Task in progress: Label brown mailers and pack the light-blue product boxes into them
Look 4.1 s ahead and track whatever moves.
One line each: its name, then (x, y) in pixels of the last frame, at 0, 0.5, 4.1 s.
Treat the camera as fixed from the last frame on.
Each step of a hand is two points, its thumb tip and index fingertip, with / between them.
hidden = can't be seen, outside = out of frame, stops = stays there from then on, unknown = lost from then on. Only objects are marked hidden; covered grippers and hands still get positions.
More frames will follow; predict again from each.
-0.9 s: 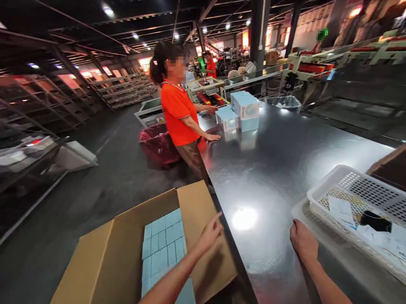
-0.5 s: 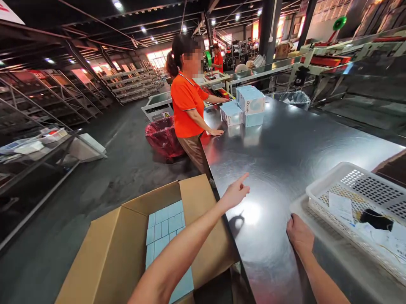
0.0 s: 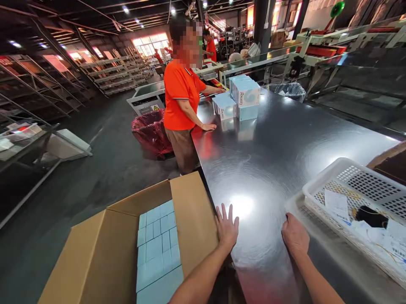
left hand: (233, 217)/(230, 205) (234, 217)/(230, 205) (254, 135)/(259, 132)
right hand: (287, 220)/(286, 215) (287, 220)/(287, 215) (276, 216)/(277, 218)

